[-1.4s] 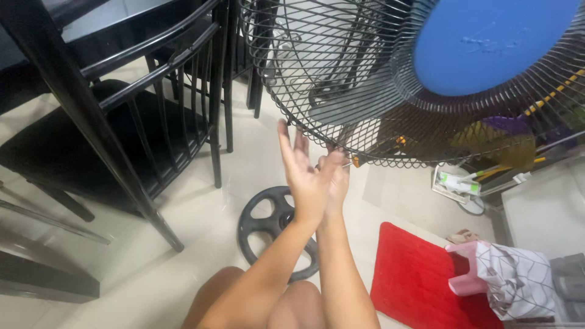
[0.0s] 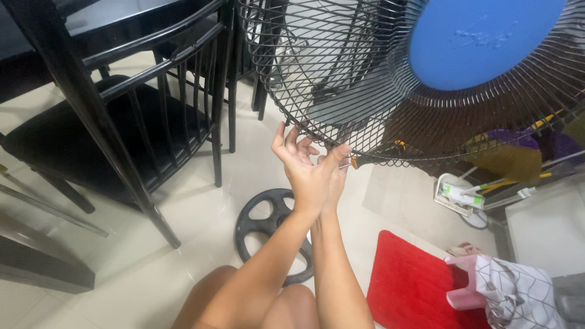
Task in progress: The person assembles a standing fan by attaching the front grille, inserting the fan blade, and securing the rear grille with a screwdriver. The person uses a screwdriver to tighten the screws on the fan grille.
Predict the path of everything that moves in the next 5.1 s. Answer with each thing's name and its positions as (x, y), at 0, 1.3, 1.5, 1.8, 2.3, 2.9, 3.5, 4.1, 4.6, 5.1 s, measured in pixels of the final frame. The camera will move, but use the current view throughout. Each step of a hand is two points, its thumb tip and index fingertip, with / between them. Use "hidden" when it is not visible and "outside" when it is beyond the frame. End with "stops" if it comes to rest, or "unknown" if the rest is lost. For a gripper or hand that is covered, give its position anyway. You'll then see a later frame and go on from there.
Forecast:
black and orange screwdriver: (354, 162) (353, 162) (353, 162) (353, 161) (353, 159) (354, 161) (356, 162) (271, 193) (278, 182) (281, 173)
wire fan grille with blue cap: (471, 48) (470, 50) (464, 36) (472, 34) (478, 30) (486, 34) (486, 40) (469, 55) (474, 58) (481, 50)
left hand: (347, 148)/(284, 124) (283, 127)/(300, 124) (285, 128)/(302, 120) (280, 127)/(306, 115) (287, 127)/(300, 117) (290, 131)/(303, 119) (273, 110)/(275, 98) (278, 103)/(273, 99) stops
right hand: (334, 148)/(332, 137) (334, 149)/(336, 143) (332, 151)/(336, 147) (332, 152)/(337, 147) (332, 150)/(335, 142) (336, 151)/(337, 142) (335, 151)/(336, 149) (279, 195)/(268, 191) (286, 181)/(276, 173) (292, 174)/(273, 167)

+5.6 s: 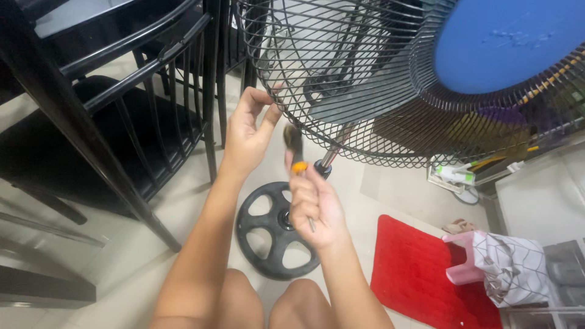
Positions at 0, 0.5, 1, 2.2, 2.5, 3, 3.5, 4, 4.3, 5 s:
black and orange screwdriver: (298, 163) (302, 171) (299, 169) (361, 190) (446, 185) (467, 177) (473, 168) (486, 165) (553, 132) outside
wire fan grille with blue cap: (492, 48) (499, 53) (487, 57) (479, 67) (469, 68) (456, 60) (466, 32) (398, 86) (403, 85) outside
left hand: (279, 109)/(272, 106) (279, 111)/(272, 107) (277, 110)/(269, 106) (275, 113)/(271, 111) (289, 133)/(287, 122) (288, 128)/(275, 120) (291, 123)/(281, 103) (287, 124)/(279, 104) (280, 109)/(258, 91) unknown
right hand: (310, 170)/(295, 161) (308, 172)/(304, 166) (305, 165)/(300, 163) (369, 178)/(358, 186) (452, 161)/(435, 155) (453, 153)/(447, 146) (451, 147)/(451, 154) (459, 141)/(449, 140) (527, 124)/(522, 122) outside

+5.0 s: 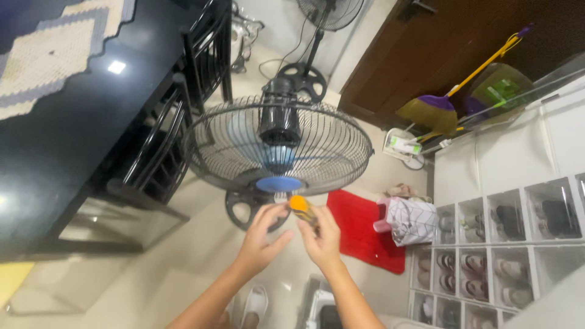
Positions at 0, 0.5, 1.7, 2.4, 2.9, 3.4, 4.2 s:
black and orange screwdriver: (303, 210) (196, 206) (45, 197) (38, 187) (30, 183) stops
left hand: (289, 234)/(284, 208) (208, 221)/(205, 208) (56, 202)/(46, 193) (48, 196)/(27, 181) (127, 165)/(109, 147) (227, 184)/(175, 149) (221, 176)/(171, 144)
right hand: (302, 221)/(306, 207) (213, 235)/(211, 204) (128, 228)/(118, 215) (143, 230)/(136, 216) (240, 204)/(241, 191) (341, 180)/(375, 164) (332, 178)/(366, 161)

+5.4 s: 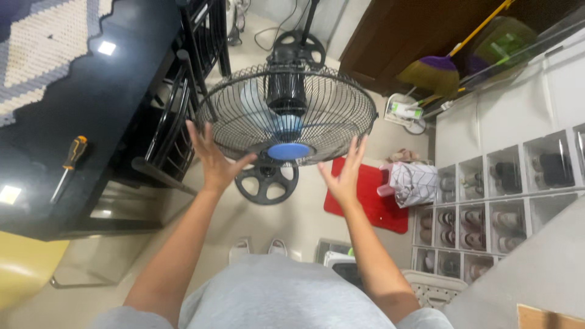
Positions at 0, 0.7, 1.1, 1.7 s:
left hand: (256, 158)/(204, 124) (281, 191)/(284, 161) (279, 189)/(282, 157) (278, 182)/(282, 158)
right hand: (319, 164)/(357, 137) (300, 182)/(321, 146) (300, 183)/(321, 148) (307, 178)/(323, 152)

